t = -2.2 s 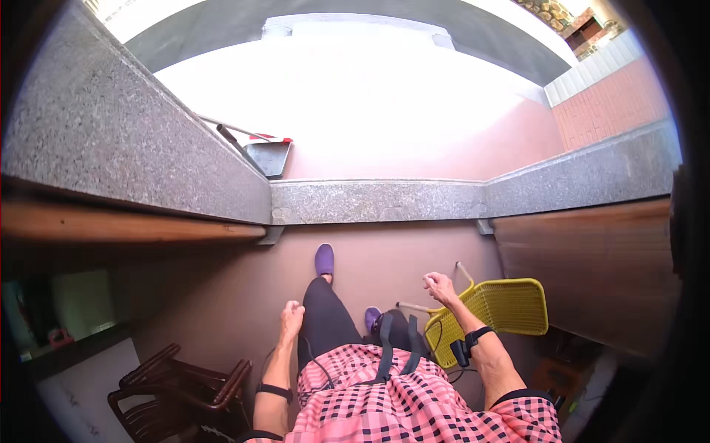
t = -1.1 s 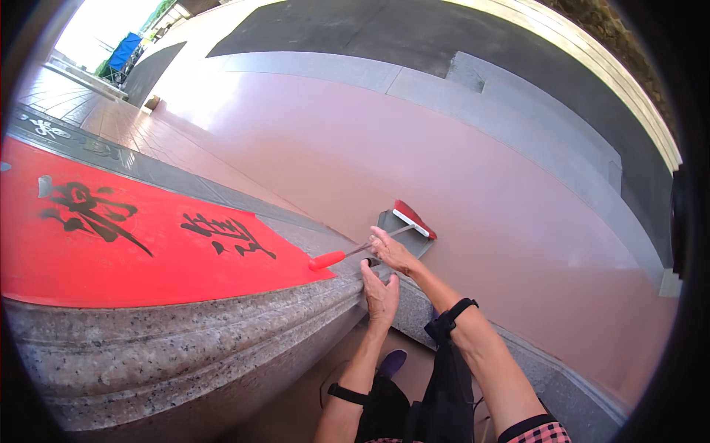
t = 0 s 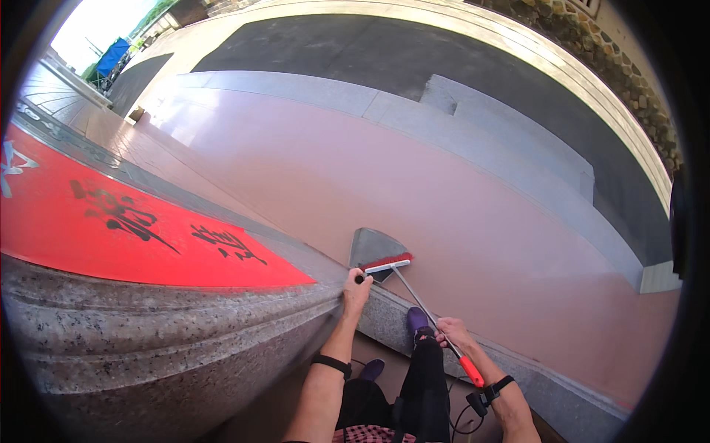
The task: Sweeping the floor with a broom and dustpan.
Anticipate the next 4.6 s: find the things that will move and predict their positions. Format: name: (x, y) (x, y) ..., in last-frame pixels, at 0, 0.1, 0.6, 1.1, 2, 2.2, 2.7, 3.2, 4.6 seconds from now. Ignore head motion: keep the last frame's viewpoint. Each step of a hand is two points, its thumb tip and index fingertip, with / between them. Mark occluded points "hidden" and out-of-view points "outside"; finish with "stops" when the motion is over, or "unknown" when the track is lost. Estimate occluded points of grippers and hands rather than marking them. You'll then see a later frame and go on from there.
red broom with metal handle: (419, 302) (423, 309) (457, 374) (458, 402) (461, 381) (469, 370) (479, 345) (464, 323) (492, 386)
gray long-handled metal dustpan: (373, 253) (370, 257) (392, 275) (402, 325) (386, 331) (392, 308) (395, 254) (375, 247) (467, 286)
left hand: (370, 278)/(363, 275) (367, 275)/(364, 273) (371, 318)/(370, 315) (353, 393)/(350, 388) (359, 394)/(358, 390) (367, 376)/(367, 370) (391, 288)/(395, 282) (383, 253)/(387, 248) (453, 315)/(450, 313)
right hand: (438, 327)/(437, 328) (439, 337)/(436, 340) (443, 418)/(438, 420) (439, 431)/(436, 431) (450, 416)/(447, 418) (466, 402)/(464, 403) (480, 366)/(478, 365) (464, 333)/(462, 333) (489, 407)/(489, 405)

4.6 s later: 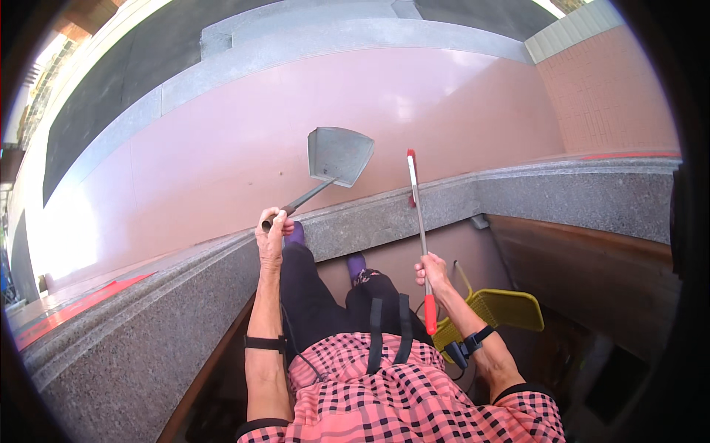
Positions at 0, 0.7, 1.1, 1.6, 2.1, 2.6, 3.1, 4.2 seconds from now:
red broom with metal handle: (423, 234) (404, 206) (324, 155) (207, 155) (237, 152) (257, 141) (254, 138) (260, 126)
gray long-handled metal dustpan: (333, 168) (302, 162) (230, 161) (208, 181) (237, 190) (285, 191) (289, 176) (304, 187)
left hand: (280, 213)/(281, 211) (268, 216)/(270, 215) (240, 229)/(237, 231) (246, 228)/(244, 231) (308, 198)/(306, 205) (338, 188)/(340, 193) (342, 165)/(345, 169) (342, 160)/(341, 165)
right hand: (423, 258)/(424, 257) (412, 234)/(409, 230) (342, 175)/(340, 173) (217, 154)/(218, 152) (255, 124)/(252, 128) (274, 114)/(274, 117) (267, 107)/(269, 110) (279, 91)/(277, 98)

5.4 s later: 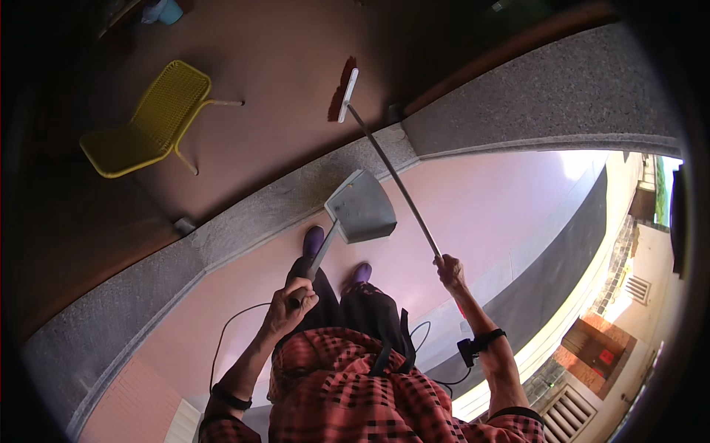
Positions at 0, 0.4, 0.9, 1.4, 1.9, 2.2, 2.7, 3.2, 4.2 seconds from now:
red broom with metal handle: (397, 182) (296, 162) (328, 153) (388, 109) (400, 153) (378, 123) (333, 31) (398, 48) (442, 33)
gray long-handled metal dustpan: (352, 215) (286, 204) (262, 233) (246, 182) (246, 103) (257, 91) (252, 77) (260, 60) (256, 70)
left hand: (317, 296)/(310, 292) (272, 336)/(262, 327) (244, 355)/(240, 350) (210, 302)/(211, 295) (172, 166)/(177, 167) (186, 106)/(190, 110) (204, 64)/(204, 69) (221, 44)/(219, 44) (209, 67)/(214, 79)
right hand: (436, 257)/(437, 266) (365, 188)/(370, 189) (371, 154)/(381, 151) (435, 134)/(440, 133) (441, 190)/(443, 203) (407, 162)/(409, 174) (357, 53)/(359, 60) (400, 66)/(398, 69) (430, 46)/(431, 44)

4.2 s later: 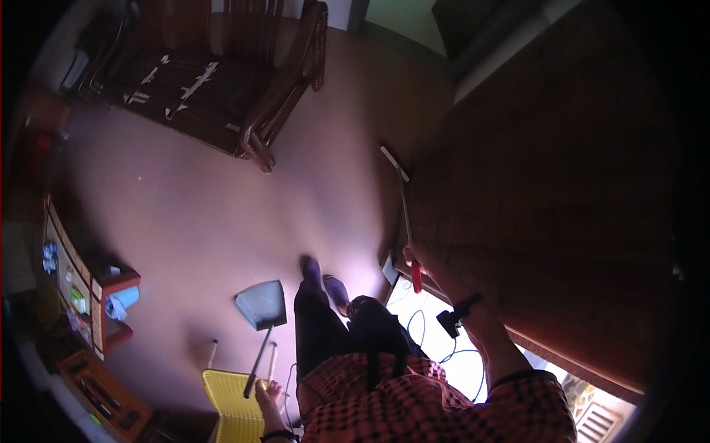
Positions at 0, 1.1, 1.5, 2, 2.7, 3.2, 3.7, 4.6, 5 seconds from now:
red broom with metal handle: (405, 210) (346, 163) (350, 125) (338, 152) (412, 106) (396, 62) (348, 33) (327, 23) (316, 10)
left hand: (255, 377)/(267, 379) (252, 180)/(241, 166) (273, 120)/(262, 116) (264, 140)/(249, 127) (261, 143)/(248, 132) (268, 155)/(245, 142) (316, 76)/(294, 68) (323, 81)/(301, 75) (308, 21)/(299, 32)
right hand: (405, 246)/(407, 249) (378, 199)/(372, 194) (372, 165)/(370, 157) (379, 193)/(376, 182) (423, 131)/(424, 128) (393, 76)/(393, 76) (365, 44)/(365, 47) (357, 26)/(351, 27) (352, 15)/(346, 14)

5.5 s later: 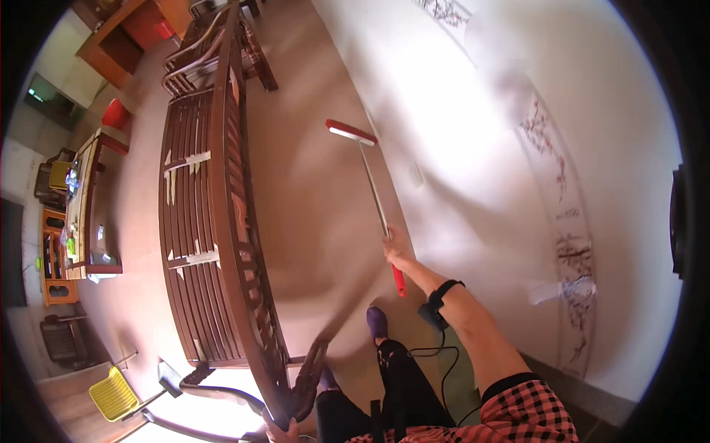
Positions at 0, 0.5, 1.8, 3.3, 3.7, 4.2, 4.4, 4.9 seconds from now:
red broom with metal handle: (375, 197) (354, 203) (340, 124) (335, 83) (326, 55) (313, 37) (312, 24) (305, 16)
left hand: (292, 421)/(259, 409) (281, 403)/(251, 396) (245, 394)/(249, 397) (269, 87)/(265, 87) (279, 35)/(275, 34) outside outside outside
right hand: (384, 240)/(386, 228) (374, 248)/(375, 238) (368, 144)/(368, 141) (355, 99)/(356, 96) (345, 65)/(345, 64) (329, 43)/(329, 42) (323, 30)/(324, 29) (316, 20)/(316, 19)

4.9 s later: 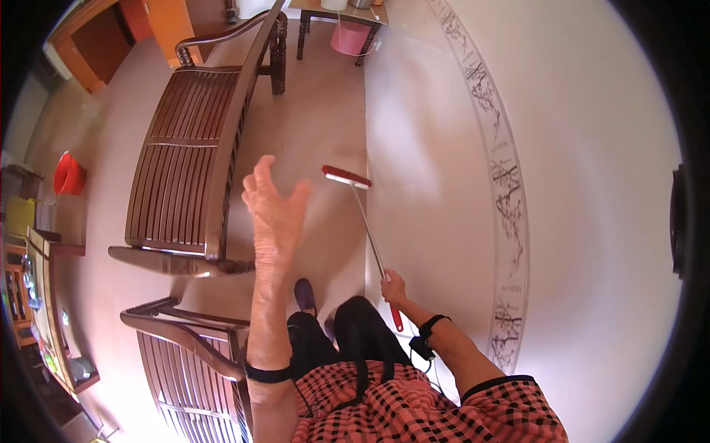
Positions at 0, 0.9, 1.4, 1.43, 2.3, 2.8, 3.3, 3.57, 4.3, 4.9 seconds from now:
red broom with metal handle: (371, 238) (355, 97) (369, 114) (364, 123) (365, 173) (322, 88) (297, 71) (322, 97) (345, 183) (264, 128)
left hand: (301, 188)/(274, 160) (211, 157)/(190, 152) (193, 194)/(181, 178) (203, 177)/(191, 161) (222, 128)/(213, 134) (177, 201)/(171, 215) (180, 214)/(176, 231) (190, 188)/(189, 206) (226, 194)/(207, 183) (216, 254)/(181, 240)
right hand: (382, 278)/(383, 268) (359, 119)/(362, 114) (368, 139)/(372, 138) (367, 147)/(370, 147) (390, 211)/(395, 220) (334, 109)/(335, 115) (308, 84)/(308, 82) (344, 119)/(341, 114) (390, 210)/(384, 202) (282, 148)/(281, 144)

